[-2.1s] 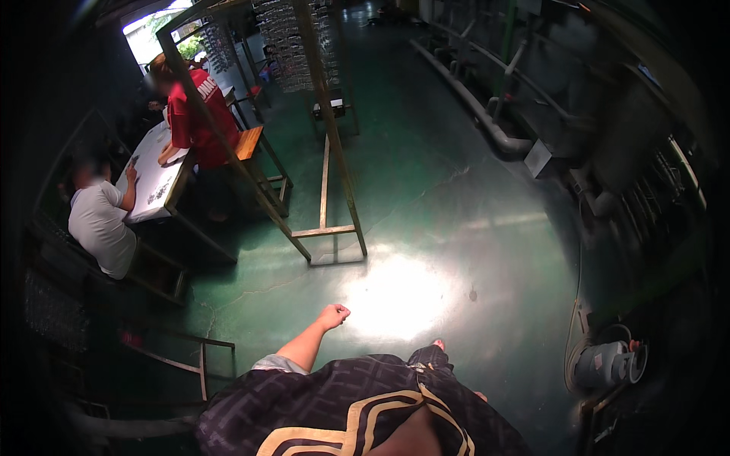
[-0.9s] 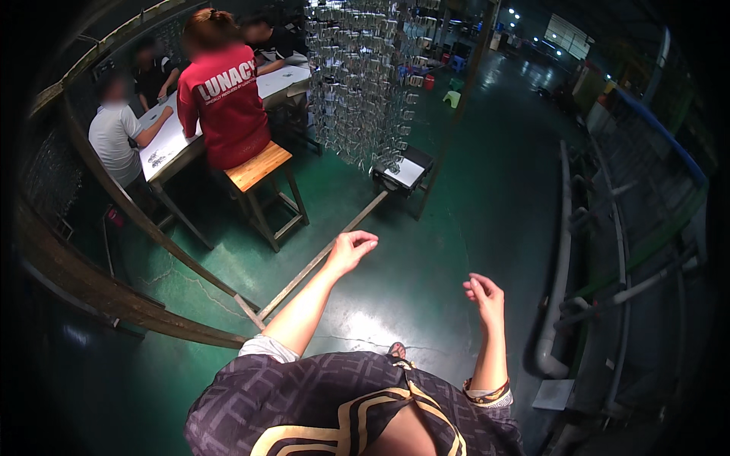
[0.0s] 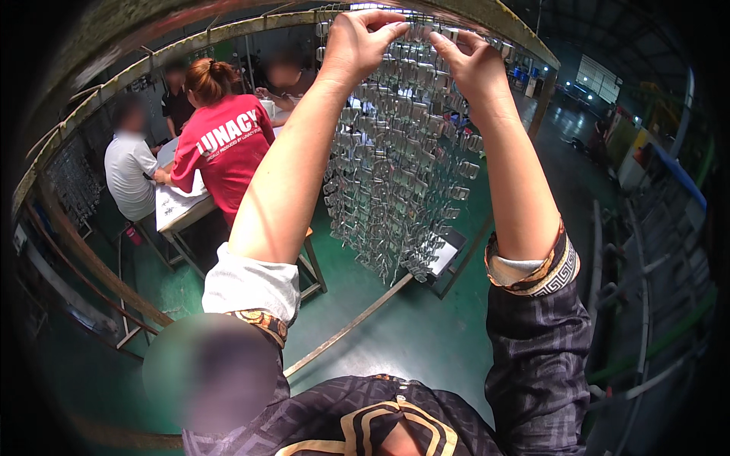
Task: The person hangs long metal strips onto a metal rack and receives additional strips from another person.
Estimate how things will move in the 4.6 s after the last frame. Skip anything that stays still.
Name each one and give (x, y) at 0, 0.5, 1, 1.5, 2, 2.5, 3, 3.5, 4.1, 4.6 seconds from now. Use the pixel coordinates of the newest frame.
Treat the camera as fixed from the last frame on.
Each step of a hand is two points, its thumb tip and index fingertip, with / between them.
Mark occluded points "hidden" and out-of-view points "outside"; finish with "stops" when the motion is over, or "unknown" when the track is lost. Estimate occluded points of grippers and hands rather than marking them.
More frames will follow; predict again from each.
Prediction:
wire strip of metal buckles: hidden (388, 147) (389, 145) (383, 151) (425, 218) (539, 261) (584, 222) (564, 167) (517, 122) (458, 93)
wire strip of metal buckles: hidden (420, 148) (421, 147) (423, 156) (486, 246) (585, 292) (603, 249) (583, 196) (537, 135) (480, 104)
left hand: (404, 25)/(400, 18) (394, 26)/(386, 4) (402, 18)/(397, 9) (397, 24)/(393, 23) (424, 150)/(425, 146) (535, 223)/(533, 222) (581, 200)/(581, 198) (566, 150)/(566, 149) (512, 108)/(511, 107) (453, 81)/(453, 81)
right hand: (427, 37)/(449, 33) (423, 38)/(432, 40) (429, 23)/(448, 1) (424, 44)/(433, 57) (494, 200)/(491, 192) (593, 260)/(593, 251) (617, 224)/(616, 223) (600, 173)/(598, 173) (542, 119)/(541, 120) (484, 90)/(483, 91)

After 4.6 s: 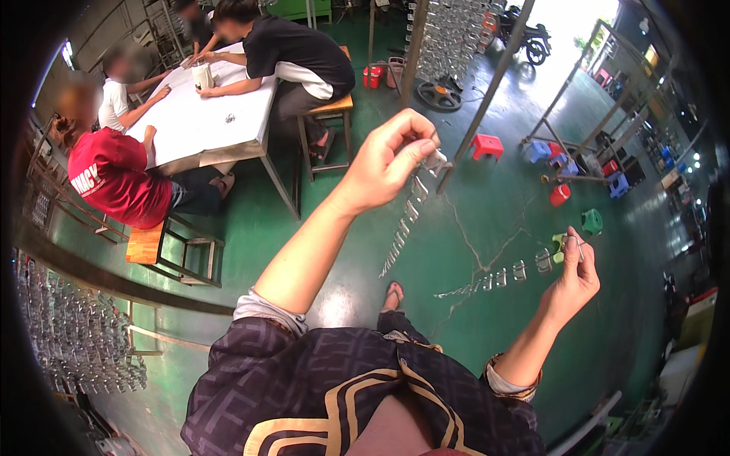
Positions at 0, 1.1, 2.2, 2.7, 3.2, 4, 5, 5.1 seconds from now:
wire strip of metal buckles: (408, 214) (361, 14) outside outside outside outside hidden hidden
wire strip of metal buckles: (510, 274) (380, 24) (393, 13) (396, 18) (400, 17) (400, 18) (390, 9) (389, 9)
left hand: (432, 146)/(432, 143) outside outside outside outside outside (397, 4)/(398, 2) (397, 4)/(398, 2)
right hand: (570, 239)/(569, 234) (398, 13)/(402, 10) (402, 12)/(407, 9) (403, 15)/(409, 12) (406, 14)/(410, 12) (405, 16)/(410, 15) (398, 12)/(403, 9) (398, 12)/(402, 8)

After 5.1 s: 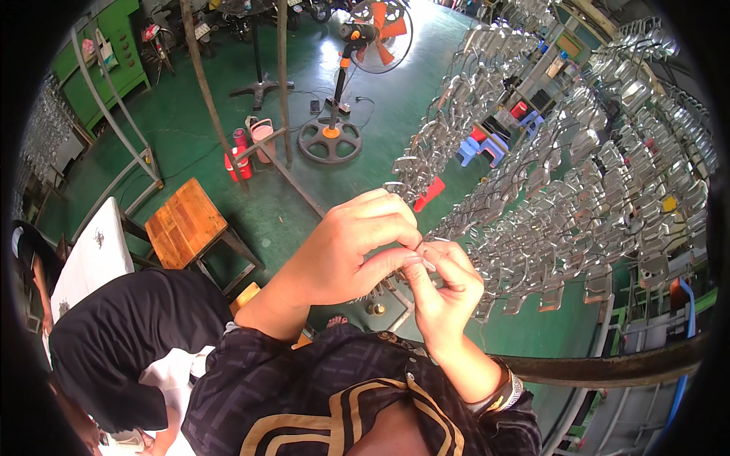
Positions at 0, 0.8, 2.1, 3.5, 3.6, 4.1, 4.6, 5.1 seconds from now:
wire strip of metal buckles: (388, 286) (355, 76) (465, 46) hidden hidden hidden hidden hidden
left hand: (411, 258)/(410, 246) outside outside (573, 439)/(583, 435) (576, 448)/(586, 444) outside outside (553, 452)/(554, 452)
right hand: (403, 262)/(414, 242) (435, 335)/(438, 319) (511, 348)/(519, 334) outside outside outside outside outside

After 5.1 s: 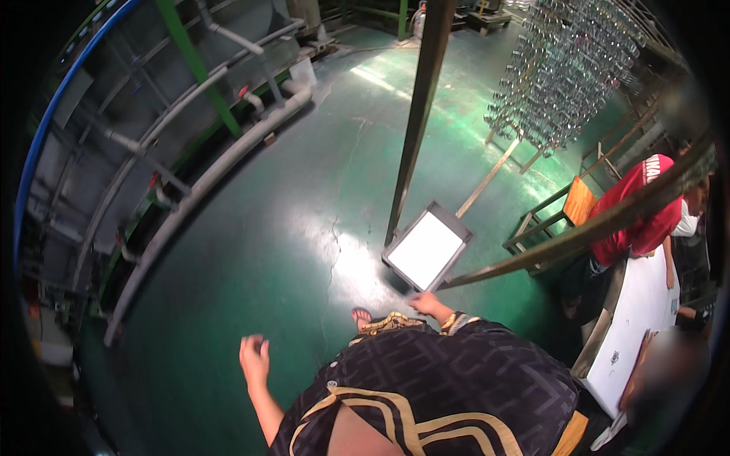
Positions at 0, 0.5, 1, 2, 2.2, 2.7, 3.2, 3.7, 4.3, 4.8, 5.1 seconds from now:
left hand: (266, 344)/(261, 341) (223, 238)/(221, 239) (331, 77)/(331, 77) (509, 6)/(514, 11) outside outside outside outside outside stops
right hand: (409, 305)/(412, 305) (308, 188)/(314, 185) (382, 75)/(391, 76) outside outside outside outside outside stops

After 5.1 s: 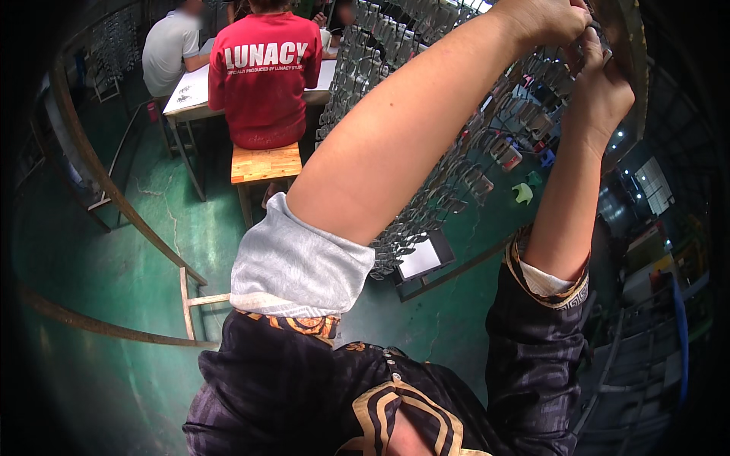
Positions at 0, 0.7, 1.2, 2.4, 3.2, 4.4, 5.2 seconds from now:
wire strip of metal buckles: hidden hidden (504, 151) (513, 154) (514, 155) (472, 164) (478, 211)
wire strip of metal buckles: hidden hidden (535, 122) (541, 122) (544, 125) (518, 141) (482, 231)
left hand: (588, 16)/(580, 23) (587, 13)/(582, 18) (583, 14)/(580, 11) (591, 19)/(586, 18) (583, 17)/(580, 18) (531, 52)/(526, 54) (538, 129)/(538, 124)
right hand: (586, 30)/(596, 24) (587, 30)/(595, 25) (585, 26)/(587, 21) (590, 27)/(588, 26) (592, 22)/(590, 24) (597, 42)/(580, 28) (529, 163)/(523, 155)

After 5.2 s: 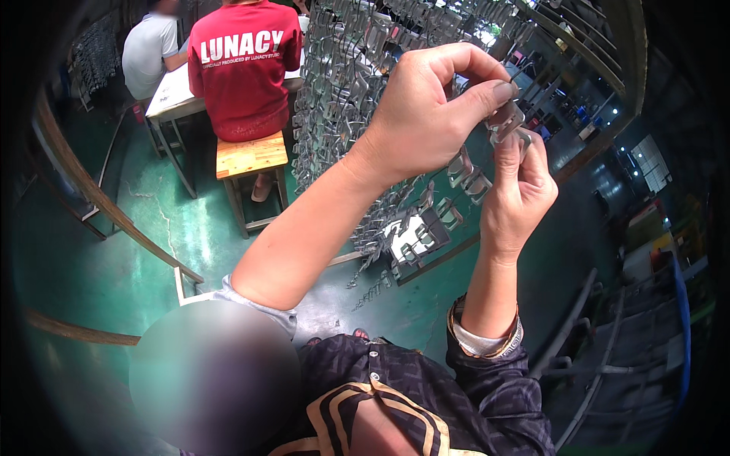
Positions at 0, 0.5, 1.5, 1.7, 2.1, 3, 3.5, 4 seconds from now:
wire strip of metal buckles: (439, 192) (456, 206) (482, 234) (495, 230) (501, 236) (518, 286) (569, 314) (593, 308)
wire strip of metal buckles: (449, 214) (470, 233) (487, 244) (502, 241) (507, 246) (523, 296) (573, 321) (594, 312)
wire strip of metal buckles: hidden hidden hidden hidden (362, 157) (416, 151) (551, 255) (593, 263)
left hand: (505, 92)/(506, 88) (494, 132)/(491, 125) (524, 166)/(524, 159) (540, 101)/(540, 94) outside (533, 12)/(529, 13) (592, 169)/(590, 162) (603, 228)/(603, 224)
right hand: (500, 134)/(494, 126) (521, 168)/(512, 157) (522, 189)/(519, 175) (540, 188)/(534, 174) (545, 196)/(541, 182) (589, 267)/(584, 249) (610, 303)/(610, 291) (621, 299)/(620, 291)

